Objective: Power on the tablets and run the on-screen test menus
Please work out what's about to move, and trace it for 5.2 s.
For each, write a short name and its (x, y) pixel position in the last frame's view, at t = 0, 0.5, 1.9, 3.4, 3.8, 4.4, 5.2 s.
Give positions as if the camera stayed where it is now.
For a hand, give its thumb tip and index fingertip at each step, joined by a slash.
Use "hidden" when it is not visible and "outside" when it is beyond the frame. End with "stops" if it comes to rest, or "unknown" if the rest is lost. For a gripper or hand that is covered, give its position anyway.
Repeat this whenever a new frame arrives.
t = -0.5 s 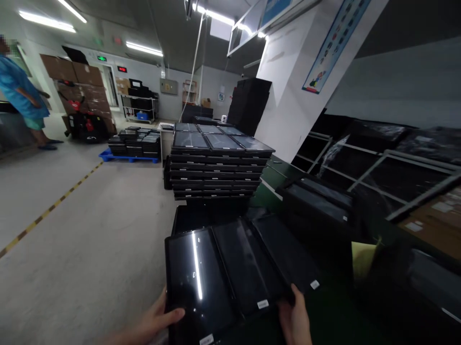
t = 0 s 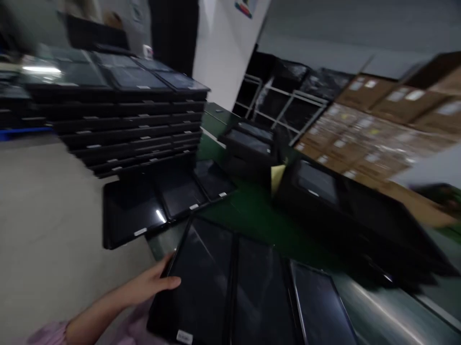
black tray of three tablets: (258, 292) (277, 296) (277, 296) (277, 296) (277, 293) (297, 266) (310, 261)
left hand: (180, 274)/(188, 253) (260, 251)/(263, 232) (272, 233)/(268, 226) (269, 216)/(267, 212) (210, 219)/(211, 213) (240, 212)/(235, 196) (247, 202)/(239, 196)

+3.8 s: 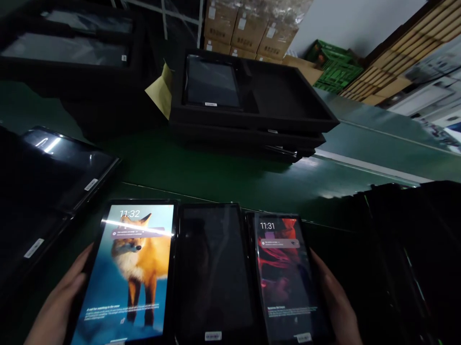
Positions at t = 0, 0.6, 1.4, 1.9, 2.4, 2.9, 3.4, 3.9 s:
black tray of three tablets: (212, 268) (218, 229) (223, 224) stops
left hand: (81, 267)/(91, 244) (126, 216)/(119, 189) (126, 196)/(122, 186) unknown
right hand: (321, 270)/(307, 252) (307, 239)/(306, 225) (268, 251)/(267, 233) (317, 260)/(306, 253) (299, 279)/(311, 246) (236, 279)/(224, 274) (228, 264)/(219, 255) (224, 271)/(216, 275)

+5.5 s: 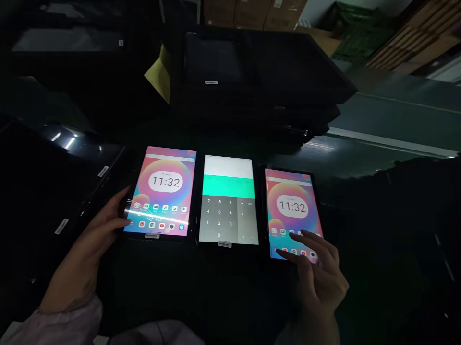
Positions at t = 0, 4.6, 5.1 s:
right hand: (296, 253)/(277, 252) (329, 206)/(315, 199) (323, 206)/(308, 196)

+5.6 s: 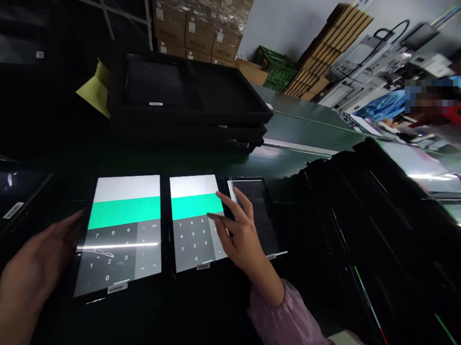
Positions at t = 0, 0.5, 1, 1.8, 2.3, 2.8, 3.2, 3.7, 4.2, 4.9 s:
left hand: (61, 213)/(82, 211) (62, 220)/(82, 213) (70, 223)/(83, 213) (77, 225)/(83, 214) (78, 222)/(84, 213) (77, 227)/(90, 219) (73, 236)/(96, 221) (85, 239)/(93, 221) (99, 242)/(97, 219) (93, 239)/(96, 220)
right hand: (218, 220)/(207, 216) (222, 204)/(214, 210) (217, 208)/(210, 213) (223, 206)/(216, 210) (222, 206)/(215, 209) (189, 218)/(178, 219) (148, 228)/(144, 223) (155, 224)/(149, 222) (125, 253)/(118, 245) (156, 224)/(153, 224)

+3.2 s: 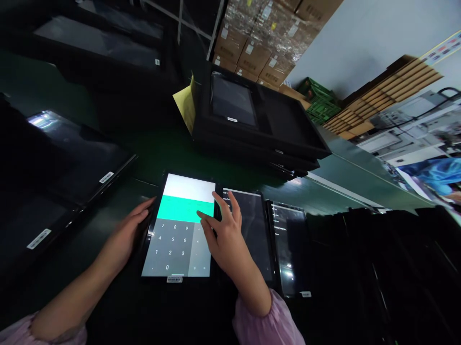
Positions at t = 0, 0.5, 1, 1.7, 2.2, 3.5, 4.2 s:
left hand: (151, 206)/(157, 198) (156, 212)/(156, 197) (167, 218)/(157, 197) (161, 214)/(157, 198) (157, 212)/(156, 198) (155, 209)/(156, 198) (155, 209)/(158, 198)
right hand: (206, 220)/(198, 213) (213, 218)/(202, 214) (188, 235)/(178, 226) (214, 219)/(205, 217) (242, 210)/(233, 207) (215, 234)/(210, 243) (206, 220)/(197, 212)

